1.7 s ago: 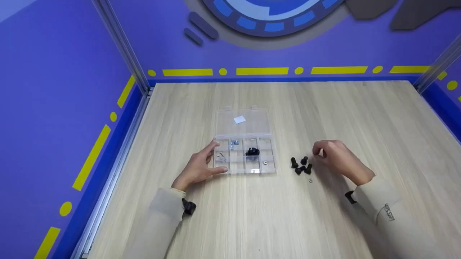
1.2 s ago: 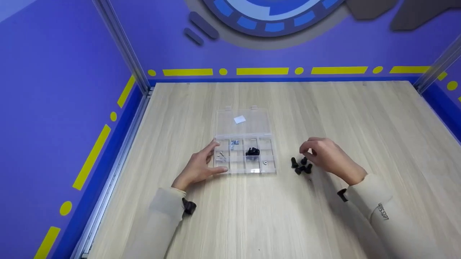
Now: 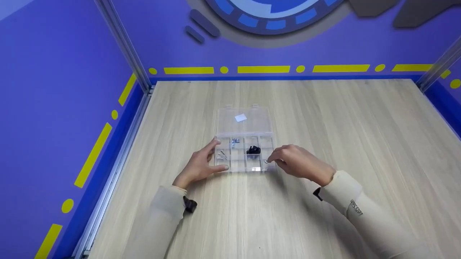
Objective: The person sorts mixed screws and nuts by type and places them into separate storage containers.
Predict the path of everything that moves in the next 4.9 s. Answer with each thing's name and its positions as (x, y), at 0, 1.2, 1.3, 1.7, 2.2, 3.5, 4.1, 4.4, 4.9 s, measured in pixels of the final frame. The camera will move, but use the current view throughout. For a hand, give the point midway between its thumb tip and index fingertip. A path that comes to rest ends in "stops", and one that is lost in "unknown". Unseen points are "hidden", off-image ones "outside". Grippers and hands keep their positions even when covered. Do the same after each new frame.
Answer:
right hand: (275, 163) (273, 169) (273, 169) (275, 165) (295, 163) (313, 182) stops

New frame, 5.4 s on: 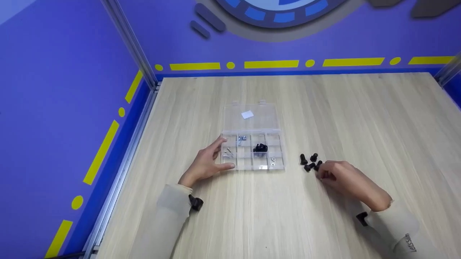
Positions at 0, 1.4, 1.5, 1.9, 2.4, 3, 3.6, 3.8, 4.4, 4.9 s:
small silver nut: (318, 176) (281, 161) (280, 161) stops
right hand: (322, 182) (287, 166) (285, 166) (282, 165) (283, 167) (282, 170) (285, 163) (294, 154) (313, 155) (318, 158)

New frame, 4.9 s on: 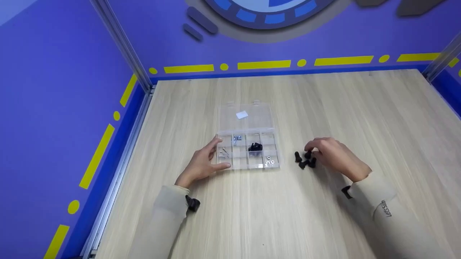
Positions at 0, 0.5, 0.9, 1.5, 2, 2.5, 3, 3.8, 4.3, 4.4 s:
small silver nut: hidden hidden hidden (309, 151) (310, 145) (294, 144) (275, 150) (271, 158) stops
right hand: (312, 155) (312, 155) (313, 155) (315, 155) (313, 150) (298, 149) (283, 152) (277, 160) (279, 159) (281, 155)

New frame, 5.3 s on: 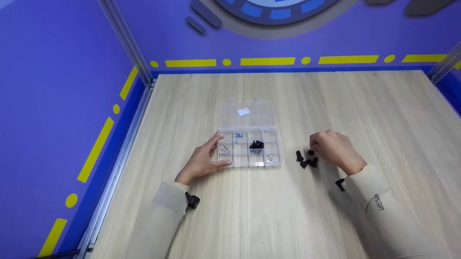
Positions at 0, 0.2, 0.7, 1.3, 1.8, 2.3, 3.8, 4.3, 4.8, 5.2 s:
large black bolt: (310, 153) (310, 153) (310, 153) (310, 153) (310, 153) (301, 150) (270, 129) (267, 133) stops
right hand: (315, 152) (317, 151) (318, 150) (319, 150) (316, 152) (304, 151) (271, 132) (269, 136) stops

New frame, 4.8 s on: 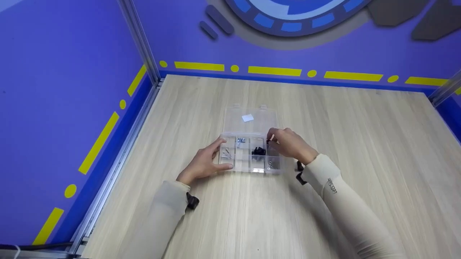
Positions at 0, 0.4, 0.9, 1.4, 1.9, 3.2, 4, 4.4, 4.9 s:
large black bolt: (299, 166) (299, 166) (299, 166) (299, 166) (299, 166) (298, 164) (293, 150) (282, 138) (278, 135)
right hand: (271, 145) (270, 144) (272, 146) (278, 146) (294, 161) (299, 166) (291, 154) (281, 144) (275, 139)

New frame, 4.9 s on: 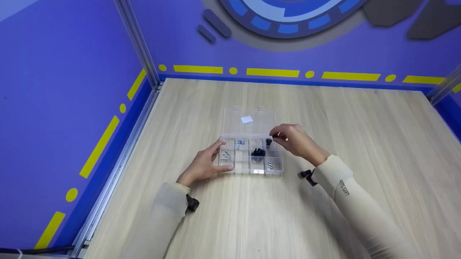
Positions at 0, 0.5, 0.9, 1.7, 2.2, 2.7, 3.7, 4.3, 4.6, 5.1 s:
right hand: (274, 140) (272, 146) (272, 147) (272, 148) (276, 148) (275, 148) (280, 152) (300, 176) (304, 181) (304, 178)

